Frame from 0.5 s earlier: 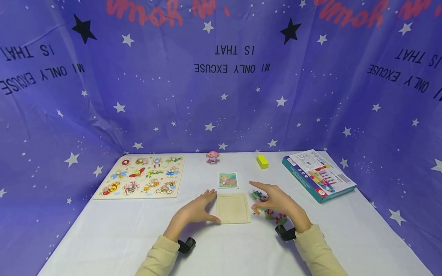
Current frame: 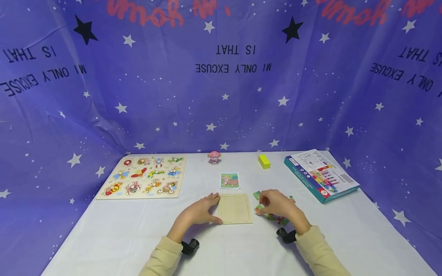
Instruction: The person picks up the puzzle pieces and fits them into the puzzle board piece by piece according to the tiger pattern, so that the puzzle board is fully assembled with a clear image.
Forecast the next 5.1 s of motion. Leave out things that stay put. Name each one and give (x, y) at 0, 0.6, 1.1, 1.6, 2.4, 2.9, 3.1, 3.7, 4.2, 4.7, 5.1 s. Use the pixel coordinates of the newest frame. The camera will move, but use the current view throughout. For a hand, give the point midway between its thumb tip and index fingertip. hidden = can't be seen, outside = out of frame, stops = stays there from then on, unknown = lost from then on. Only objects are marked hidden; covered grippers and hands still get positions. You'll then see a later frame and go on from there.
green and orange corner puzzle piece: (259, 210) (259, 210) (257, 209) (254, 205) (234, 205) (227, 202) stops
right hand: (258, 210) (259, 212) (259, 208) (256, 203) (234, 202) (228, 199) (226, 199) (224, 204) (224, 204) (229, 202) (243, 198)

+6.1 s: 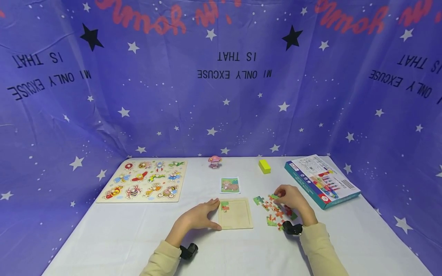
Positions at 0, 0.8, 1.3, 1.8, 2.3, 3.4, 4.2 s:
green and orange edge puzzle piece: (274, 198) (273, 196) (270, 191) (254, 193) (238, 203) (232, 205) (232, 206)
right hand: (274, 200) (273, 198) (271, 190) (255, 192) (239, 202) (231, 205) (231, 208)

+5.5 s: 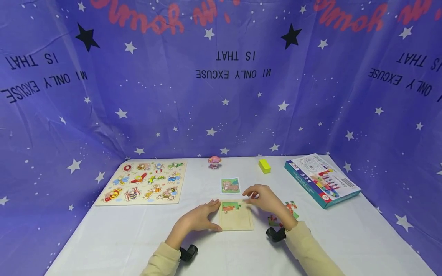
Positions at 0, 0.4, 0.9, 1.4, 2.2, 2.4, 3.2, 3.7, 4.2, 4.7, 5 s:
green and teal corner puzzle piece: (259, 200) (259, 200) (259, 200) (260, 200) (253, 199) (250, 200) (242, 205) stops
right hand: (244, 200) (255, 201) (255, 201) (257, 201) (251, 199) (248, 200) (240, 204) (240, 204) (240, 206) stops

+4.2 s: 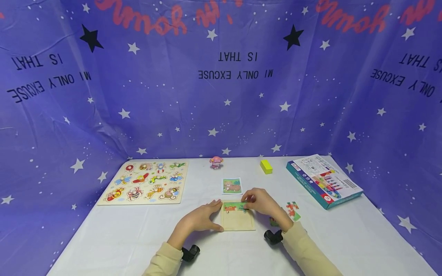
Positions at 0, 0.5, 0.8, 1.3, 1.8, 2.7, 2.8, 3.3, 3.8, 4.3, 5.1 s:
tiger face puzzle piece: hidden hidden hidden hidden (270, 208) (271, 205) (270, 204) (260, 204) (244, 209) (234, 211) (228, 212)
right hand: (242, 206) (241, 208) (241, 208) (245, 201) (258, 200) (268, 207) (268, 206) (257, 204) (242, 208) (232, 211) (226, 213)

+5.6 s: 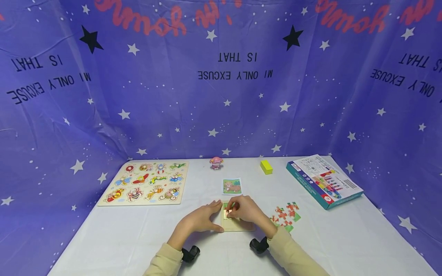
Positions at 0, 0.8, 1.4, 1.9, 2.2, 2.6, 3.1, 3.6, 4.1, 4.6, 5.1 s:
orange tiger body puzzle piece: (280, 210) (280, 210) (280, 210) (280, 210) (280, 210) (280, 210) (280, 210) (281, 210) (282, 209) (280, 209) (268, 209)
right hand: (226, 214) (228, 217) (228, 217) (233, 213) (246, 211) (261, 213) (275, 214) (278, 214) (278, 213) (279, 209) (266, 206)

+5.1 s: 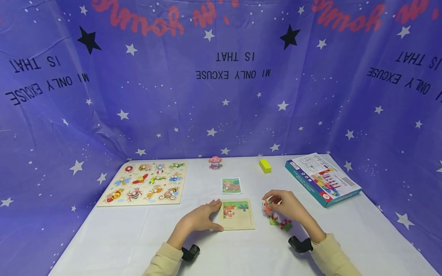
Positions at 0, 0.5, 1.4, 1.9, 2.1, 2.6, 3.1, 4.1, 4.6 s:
orange tiger body puzzle piece: (267, 208) (253, 211) (236, 213) stops
right hand: (265, 204) (251, 207) (233, 209) (233, 210) (233, 210) (233, 211) (233, 216) (234, 216) (241, 207)

